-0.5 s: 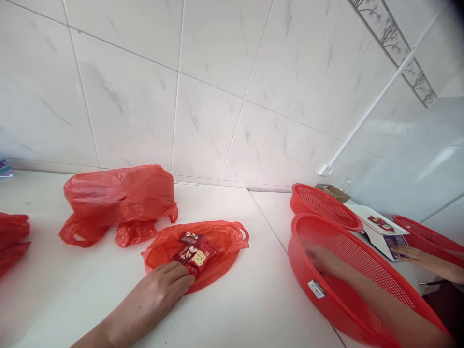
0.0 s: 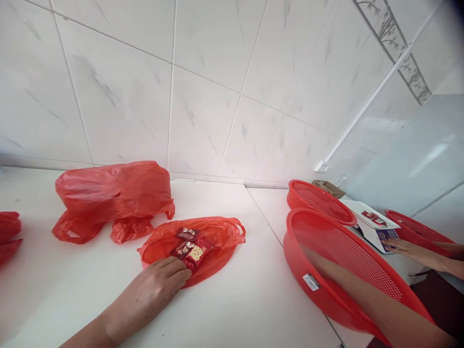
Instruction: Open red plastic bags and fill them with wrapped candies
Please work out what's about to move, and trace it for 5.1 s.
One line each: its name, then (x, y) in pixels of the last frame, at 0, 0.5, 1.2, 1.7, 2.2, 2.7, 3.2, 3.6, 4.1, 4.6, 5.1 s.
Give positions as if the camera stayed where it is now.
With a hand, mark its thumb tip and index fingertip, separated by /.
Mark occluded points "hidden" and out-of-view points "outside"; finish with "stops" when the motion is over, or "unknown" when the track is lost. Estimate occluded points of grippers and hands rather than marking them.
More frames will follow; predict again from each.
red plastic bag: (199, 246) (200, 247) (187, 256) (194, 253) (187, 237) (182, 245) (184, 264) (206, 246) (209, 257) (203, 263) (204, 262)
left hand: (187, 279)/(194, 284) (187, 278)/(193, 286) (157, 247)/(162, 227) (159, 227)/(161, 226) (122, 176)/(118, 172) (118, 184)/(104, 155) (190, 235)/(204, 225) (197, 235)/(195, 200) (198, 234)/(207, 204) (186, 224)/(192, 227) (194, 228)/(194, 234)

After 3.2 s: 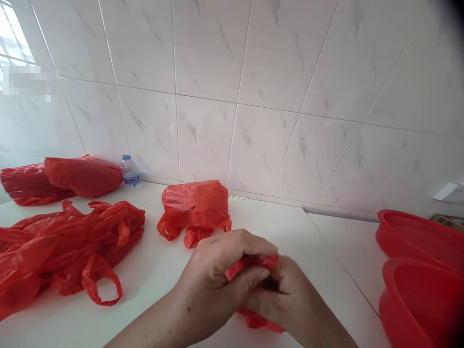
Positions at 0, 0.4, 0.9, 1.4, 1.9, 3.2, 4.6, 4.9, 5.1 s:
red plastic bag: (254, 290) (270, 275) (274, 290) (268, 295) (266, 293) (276, 307) (263, 312) (262, 311) (265, 306)
left hand: (258, 260)/(277, 254) (258, 259)/(257, 221) (259, 258)/(270, 228) (248, 244)/(254, 249) (255, 250)/(255, 257) (251, 254)/(257, 267) (258, 314)/(269, 270) (256, 316)/(264, 274) (261, 346)/(272, 316)
right hand: (242, 284)/(239, 262) (275, 231)/(277, 256) (273, 228)/(274, 251) (293, 251)/(259, 254) (275, 244)/(261, 236) (271, 269)/(267, 251) (260, 281)/(250, 278) unknown

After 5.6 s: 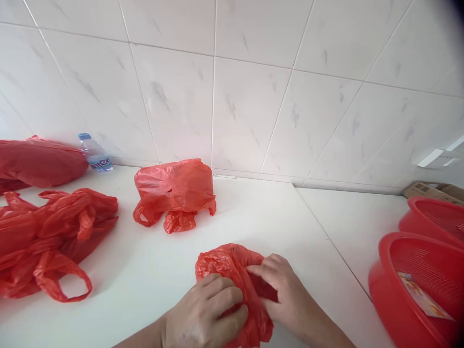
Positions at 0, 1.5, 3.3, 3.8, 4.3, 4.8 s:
red plastic bag: (238, 288) (241, 280) (243, 287) (179, 260) (117, 230) (64, 205)
left hand: (242, 314)/(248, 314) (237, 276)/(241, 272) (236, 339)/(238, 258) (168, 266)/(168, 258) unknown
right hand: (257, 295)/(246, 283) (250, 269)/(249, 277) (260, 284)/(251, 253) unknown

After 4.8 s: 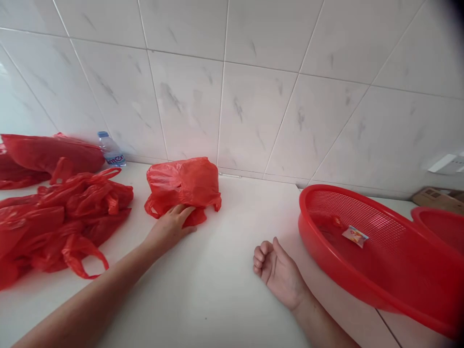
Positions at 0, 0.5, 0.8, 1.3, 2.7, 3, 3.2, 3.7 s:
red plastic bag: (193, 217) (249, 251) (255, 249) (237, 256) (238, 263) (237, 257) (242, 258) (242, 264)
left hand: (193, 223)/(196, 209) (227, 265)/(233, 275) (219, 256)/(214, 268) (240, 276)/(243, 251) (212, 239)/(210, 232) (242, 299)/(251, 303) (204, 261)/(220, 250) (211, 266)/(217, 274)
right hand: (273, 238)/(269, 255) (252, 251)/(253, 243) (270, 240)/(270, 235) (245, 267)/(240, 250) (260, 270)/(265, 258) (266, 286)/(262, 271) (276, 271)/(271, 253) (252, 275)/(252, 239)

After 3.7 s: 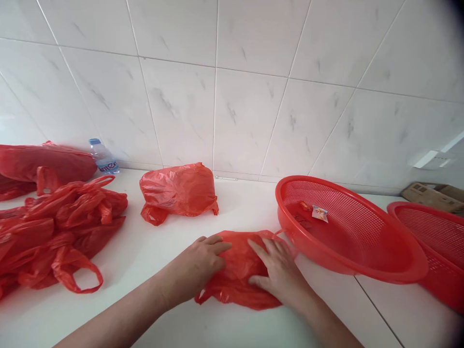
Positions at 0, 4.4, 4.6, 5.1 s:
red plastic bag: (241, 269) (239, 247) (224, 247) (227, 245)
orange-and-white wrapped candy: (320, 214) (325, 228) (222, 244) (233, 238)
left hand: (210, 273)/(216, 281) (200, 247)/(204, 225) (199, 248)/(202, 225) (195, 245)/(201, 223)
right hand: (251, 279)/(250, 242) (328, 232)/(326, 235) (241, 246)/(228, 247) (250, 241)/(249, 233)

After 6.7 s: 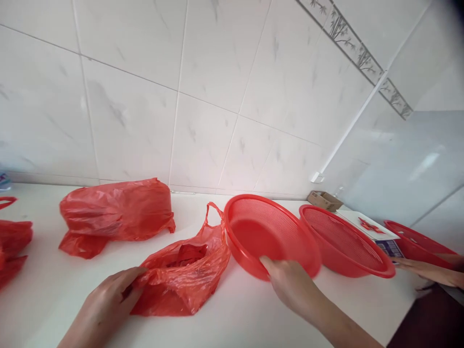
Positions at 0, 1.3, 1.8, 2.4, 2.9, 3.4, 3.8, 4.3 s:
red plastic bag: (185, 274) (185, 272) (185, 276) (187, 273) (204, 275) (188, 280) (198, 260) (195, 267)
red plastic colander basket: (268, 238) (315, 206) stops
red plastic colander basket: (344, 242) hidden (215, 199) (302, 235) (304, 241) stops
left hand: (144, 283)/(147, 274) (147, 278)/(152, 273) (146, 278)/(151, 277) (142, 280)/(150, 276) (164, 309)/(179, 306) (130, 284)/(156, 273) (130, 227)/(124, 232) (189, 216)/(182, 218)

